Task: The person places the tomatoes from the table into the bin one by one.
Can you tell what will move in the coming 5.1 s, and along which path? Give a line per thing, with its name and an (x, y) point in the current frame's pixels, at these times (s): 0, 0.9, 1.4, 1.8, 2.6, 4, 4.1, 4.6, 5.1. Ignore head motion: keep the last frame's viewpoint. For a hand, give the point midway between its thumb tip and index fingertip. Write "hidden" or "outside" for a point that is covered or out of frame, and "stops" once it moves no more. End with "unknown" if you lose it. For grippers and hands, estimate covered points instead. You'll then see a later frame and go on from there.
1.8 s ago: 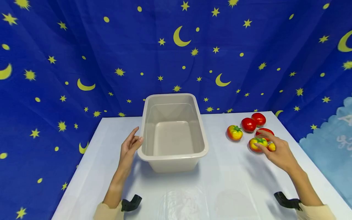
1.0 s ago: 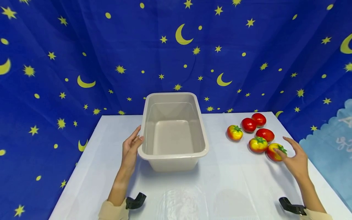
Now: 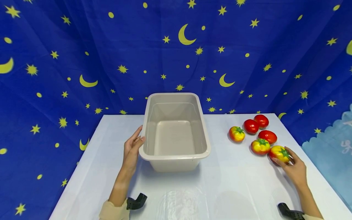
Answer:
red and yellow tomato with green stem: (279, 155) (277, 146) (268, 138) (257, 131) (232, 120) (204, 114) (202, 115) (194, 117) (192, 118)
right hand: (280, 153) (278, 144) (270, 136) (258, 130) (232, 120) (204, 114) (202, 115) (194, 117) (191, 118)

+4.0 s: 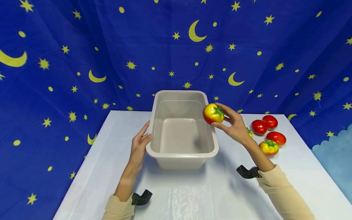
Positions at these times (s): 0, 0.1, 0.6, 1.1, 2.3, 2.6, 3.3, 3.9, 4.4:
red and yellow tomato with green stem: (213, 114) (211, 115) (202, 116) (200, 117) (184, 152) stops
right hand: (213, 114) (210, 114) (202, 116) (200, 117) (211, 119) (214, 118) (228, 119) (237, 120) (240, 120)

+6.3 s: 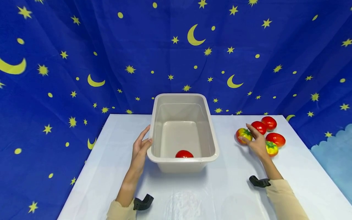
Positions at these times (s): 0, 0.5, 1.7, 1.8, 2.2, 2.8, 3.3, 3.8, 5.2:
red and yellow tomato with green stem: (244, 136) (243, 136) (244, 132) (243, 131) (238, 124) (229, 121) (226, 120) (217, 122) (200, 137)
right hand: (243, 130) (241, 134) (243, 130) (241, 128) (237, 121) (228, 119) (226, 119) (217, 121) (203, 122)

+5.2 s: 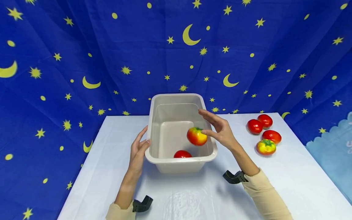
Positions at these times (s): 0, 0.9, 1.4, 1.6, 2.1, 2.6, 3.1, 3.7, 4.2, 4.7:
red and yellow tomato with green stem: (197, 136) (173, 144) stops
red and yellow tomato with green stem: (266, 147) (266, 147) (266, 147) (266, 147) (266, 147) (266, 147) (266, 147) (266, 147) (271, 148) (274, 148)
right hand: (200, 121) (211, 121) (224, 120) (231, 122) (247, 128) (257, 134) (265, 137) (268, 139) (270, 141) (273, 143)

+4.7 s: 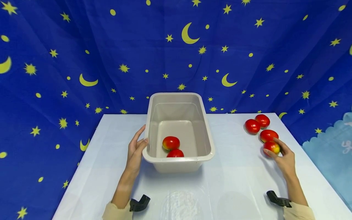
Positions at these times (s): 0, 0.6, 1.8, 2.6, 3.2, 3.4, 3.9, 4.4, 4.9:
red and yellow tomato with green stem: (272, 148) (274, 148) (258, 137) (238, 121) (221, 116) (220, 114) (211, 111) (201, 112) (200, 113)
right hand: (270, 143) (273, 146) (259, 134) (237, 118) (222, 113) (220, 112) (213, 108) (203, 110) (201, 111)

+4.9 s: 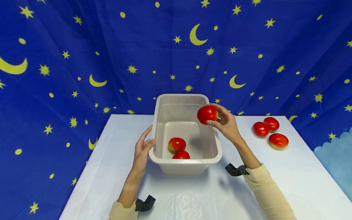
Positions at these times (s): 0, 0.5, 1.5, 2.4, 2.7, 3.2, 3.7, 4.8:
red and yellow tomato with green stem: (207, 115) (189, 132) stops
right hand: (208, 113) (212, 115) (233, 118) (250, 122) (255, 121) (259, 124) (260, 127) (257, 128)

